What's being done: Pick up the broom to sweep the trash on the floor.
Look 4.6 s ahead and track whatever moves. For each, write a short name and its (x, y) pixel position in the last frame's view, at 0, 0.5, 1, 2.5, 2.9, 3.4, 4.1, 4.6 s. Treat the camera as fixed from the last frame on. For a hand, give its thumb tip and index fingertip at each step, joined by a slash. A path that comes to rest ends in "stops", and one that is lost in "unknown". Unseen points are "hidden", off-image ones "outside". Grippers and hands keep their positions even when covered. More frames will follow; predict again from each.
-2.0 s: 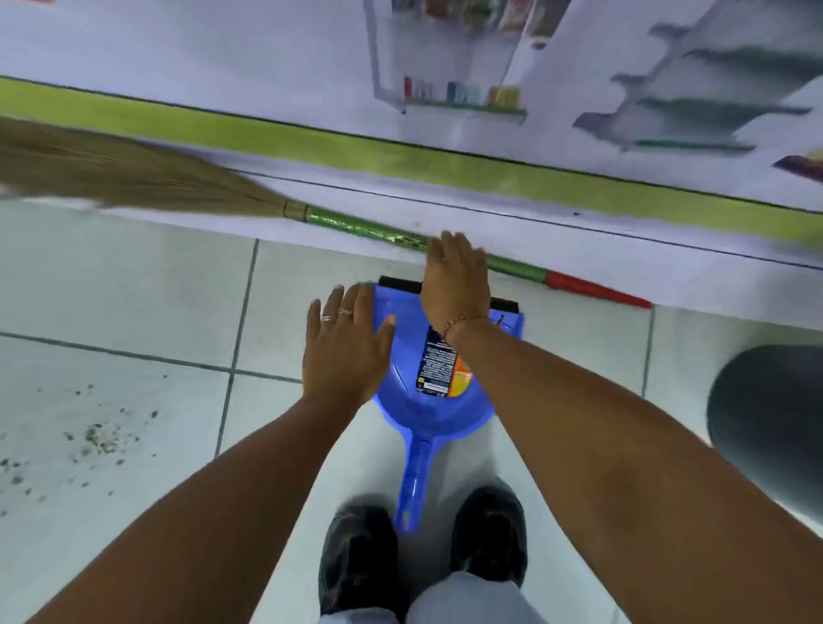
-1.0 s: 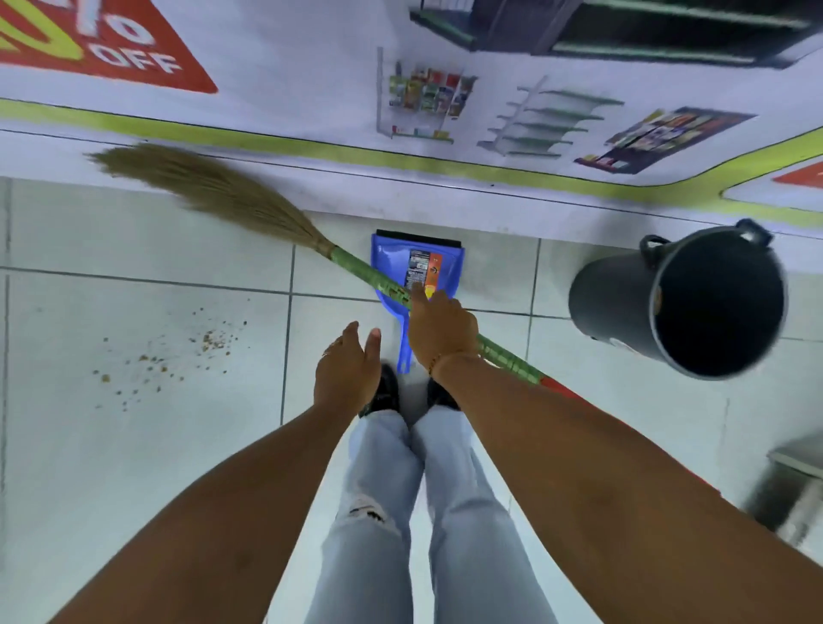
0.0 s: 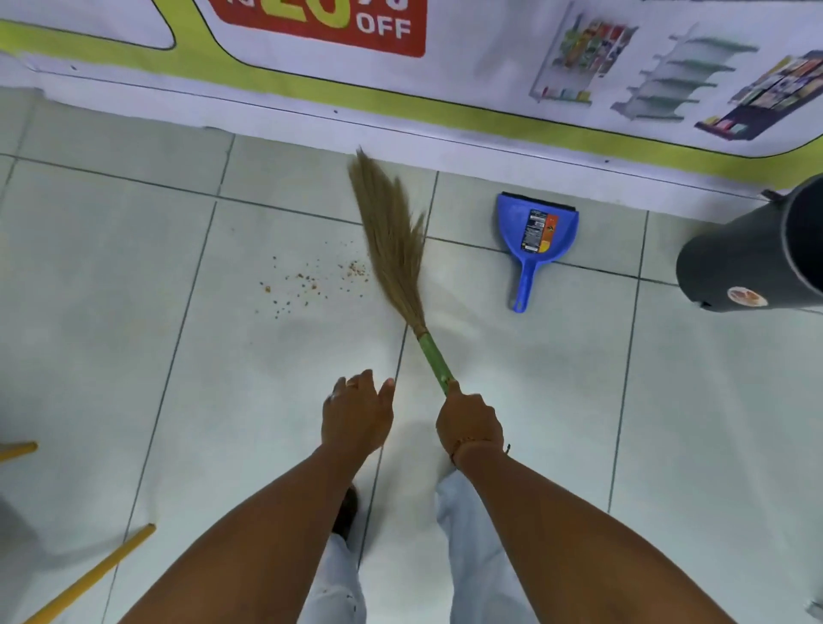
grass broom with green and red handle: (422, 333) (352, 409) (276, 465) (254, 489) (187, 464) (155, 547) (184, 521) (209, 513)
pile of orange-brown crumbs: (312, 283) (312, 283) (303, 283) (292, 276) stops
left hand: (387, 381)/(368, 374) (260, 471)/(252, 447) (230, 492)/(230, 471) (212, 511)/(212, 491) (183, 518)/(183, 488) (158, 524)/(167, 505) (167, 523)/(182, 487) (185, 527)/(196, 497)
right hand: (453, 395)/(454, 379) (397, 495)/(415, 450) (326, 510)/(335, 485) (313, 531)/(327, 492) (259, 535)/(280, 489) (264, 583)/(267, 540) (293, 583)/(297, 532) (290, 555)/(304, 515)

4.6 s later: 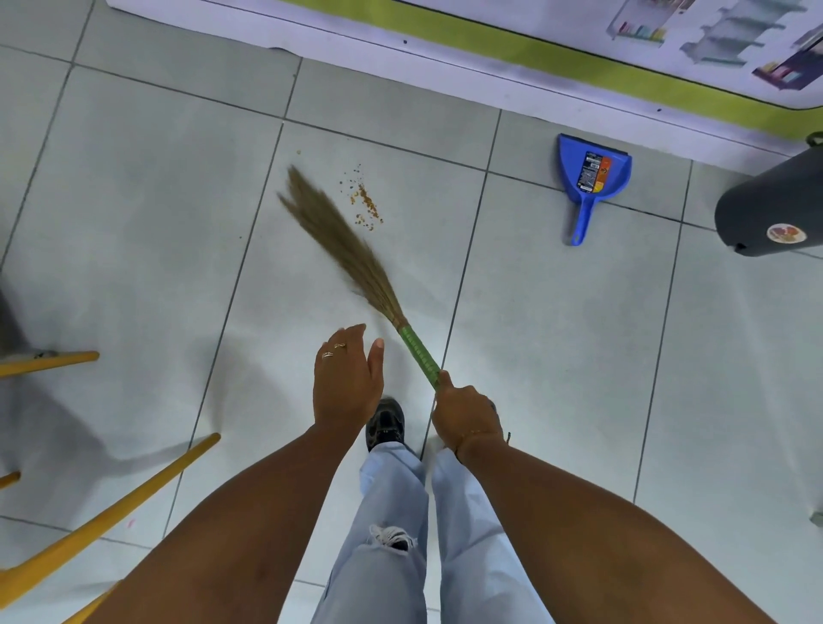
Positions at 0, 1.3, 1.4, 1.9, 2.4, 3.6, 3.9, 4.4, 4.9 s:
grass broom with green and red handle: (403, 325) (475, 71) (480, 81) (493, 123) (477, 157) (338, 313) (324, 319) (322, 247) (386, 124)
left hand: (378, 338)/(360, 334) (442, 61)/(422, 76) (441, 64)/(422, 76) (446, 104)/(421, 123) (431, 179)/(405, 193) (243, 328)/(242, 319) (238, 336)/(239, 328) (244, 284)/(241, 266) (326, 157)/(315, 163)
right hand: (443, 390)/(443, 366) (545, 84)/(528, 92) (553, 88)/(534, 95) (599, 162)/(564, 149) (540, 259)/(524, 227) (343, 406)/(357, 378) (337, 388)/(343, 380) (337, 345)/(349, 316) (423, 171)/(427, 175)

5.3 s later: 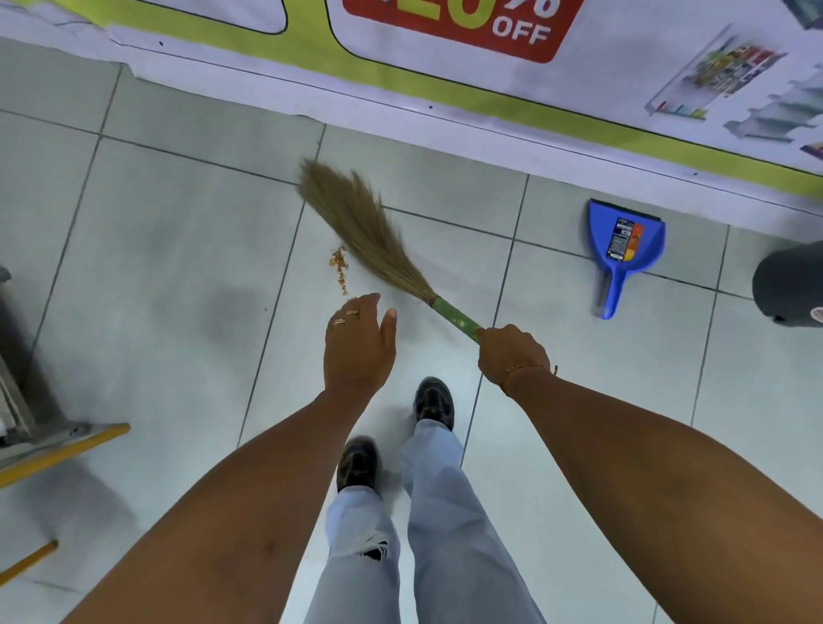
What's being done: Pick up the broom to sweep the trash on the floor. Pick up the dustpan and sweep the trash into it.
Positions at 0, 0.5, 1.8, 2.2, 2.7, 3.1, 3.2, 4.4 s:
grass broom with green and red handle: (435, 301) (430, 320) (393, 437) (347, 421) (356, 399) (385, 347) (414, 333) (717, 268)
left hand: (389, 314)/(373, 307) (364, 361)/(349, 347) (324, 417)/(315, 399) (306, 423)/(295, 406) (317, 420)/(308, 399) (345, 400)/(333, 379) (370, 389)/(356, 367) (653, 290)/(641, 266)
right hand: (490, 347)/(483, 337) (505, 428)/(488, 385) (413, 504)/(408, 504) (374, 498)/(374, 486) (390, 503)/(389, 469) (419, 444)/(424, 414) (458, 428)/(467, 409) (767, 329)/(776, 336)

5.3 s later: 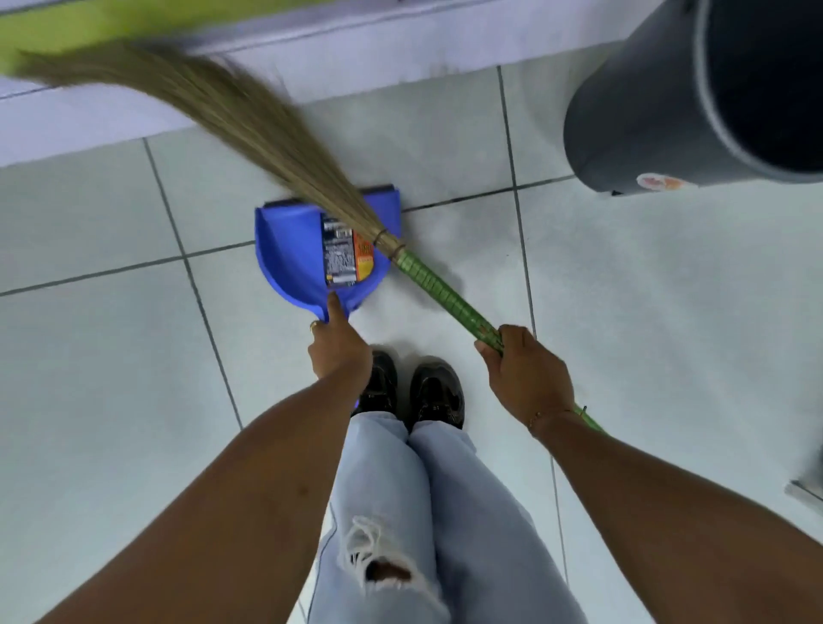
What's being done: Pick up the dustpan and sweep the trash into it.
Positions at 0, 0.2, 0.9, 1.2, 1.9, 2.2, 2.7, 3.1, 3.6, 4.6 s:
grass broom with green and red handle: (392, 247) (331, 299) outside outside outside (25, 418) (23, 441) (49, 457) (76, 500) (66, 497)
blue plastic dustpan: (327, 255) (256, 330) outside outside outside outside outside outside outside outside
pile of orange-brown crumbs: outside outside outside outside outside outside outside outside outside (17, 465)
left hand: (348, 340)/(327, 288) (298, 438)/(250, 377) outside outside outside (12, 591)/outside (4, 585)/outside outside outside outside
right hand: (479, 340)/(498, 338) (441, 406)/(459, 396) outside outside (9, 484)/(31, 470) (90, 457)/(99, 436) (72, 465)/(73, 445) (51, 475)/(99, 456) (71, 515)/(121, 502) (63, 508)/(119, 508)

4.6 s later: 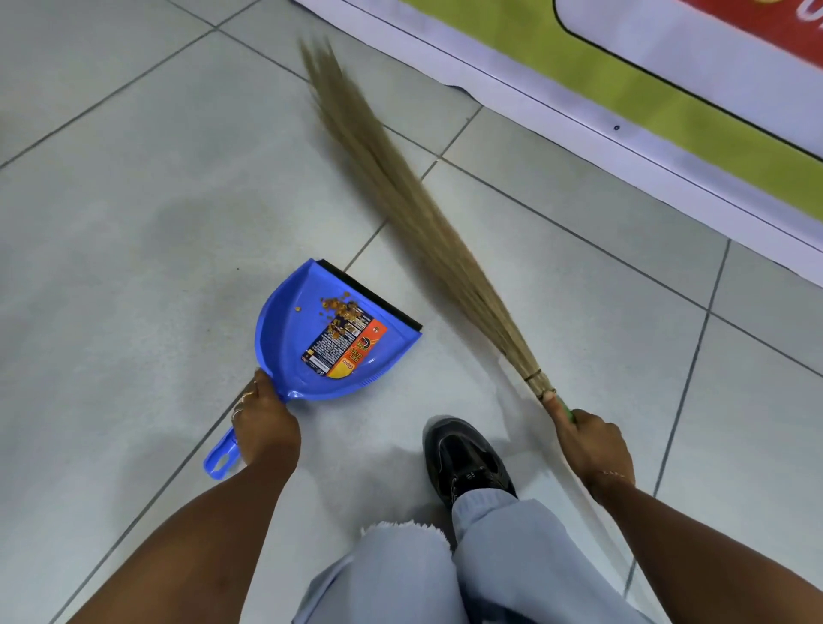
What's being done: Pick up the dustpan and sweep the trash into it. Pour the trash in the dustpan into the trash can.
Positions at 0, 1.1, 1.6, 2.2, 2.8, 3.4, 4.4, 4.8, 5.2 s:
grass broom with green and red handle: (540, 385) (488, 413) (517, 369) (815, 322) hidden hidden outside outside outside
blue plastic dustpan: (332, 335) (301, 353) (331, 341) (486, 90) hidden hidden outside outside outside
pile of orange-brown crumbs: (342, 316) (317, 328) (336, 319) (411, 165) outside outside outside outside hidden
left hand: (274, 416)/(257, 378) (253, 432)/(230, 393) (275, 433)/(257, 398) (435, 262)/(369, 218) unknown
right hand: (548, 392)/(562, 443) (496, 417)/(521, 456) (526, 375)/(546, 426) outside unknown

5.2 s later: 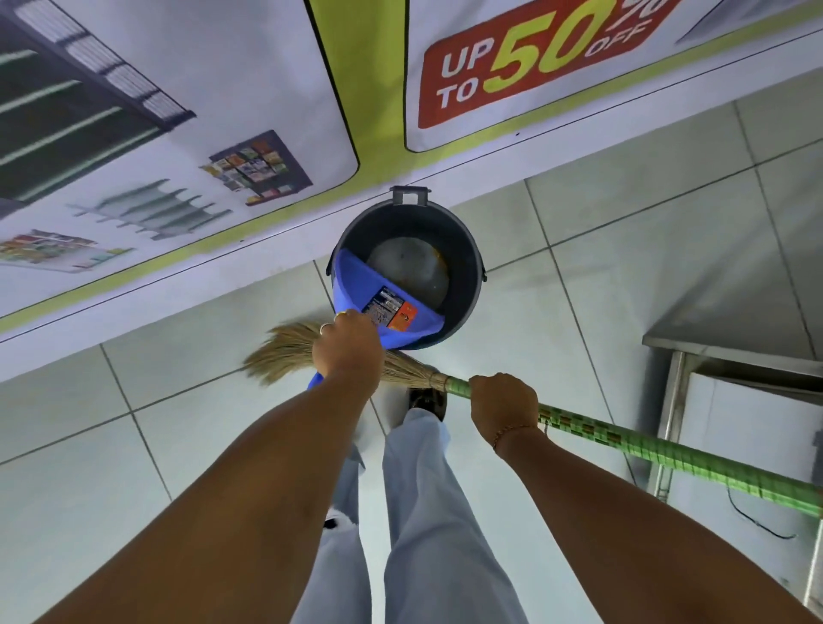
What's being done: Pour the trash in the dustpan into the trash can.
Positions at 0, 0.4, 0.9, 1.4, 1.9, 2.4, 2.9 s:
grass broom with green and red handle: (440, 382) (438, 389) (255, 405) (42, 402) (115, 325) (139, 313) (139, 313)
blue plastic dustpan: (383, 309) (368, 286) (104, 295) outside (67, 352) (100, 377) (182, 376)
left hand: (360, 337)/(350, 326) (342, 363)/(325, 343) (120, 405)/(84, 400) outside (91, 414)/(73, 415) (124, 441)/(105, 442) (188, 417)/(173, 414)
right hand: (485, 390)/(479, 383) (478, 400)/(478, 395) (308, 428)/(303, 407) (89, 400)/(82, 382) (166, 312)/(160, 305) (191, 329)/(186, 313) (214, 360)/(208, 346)

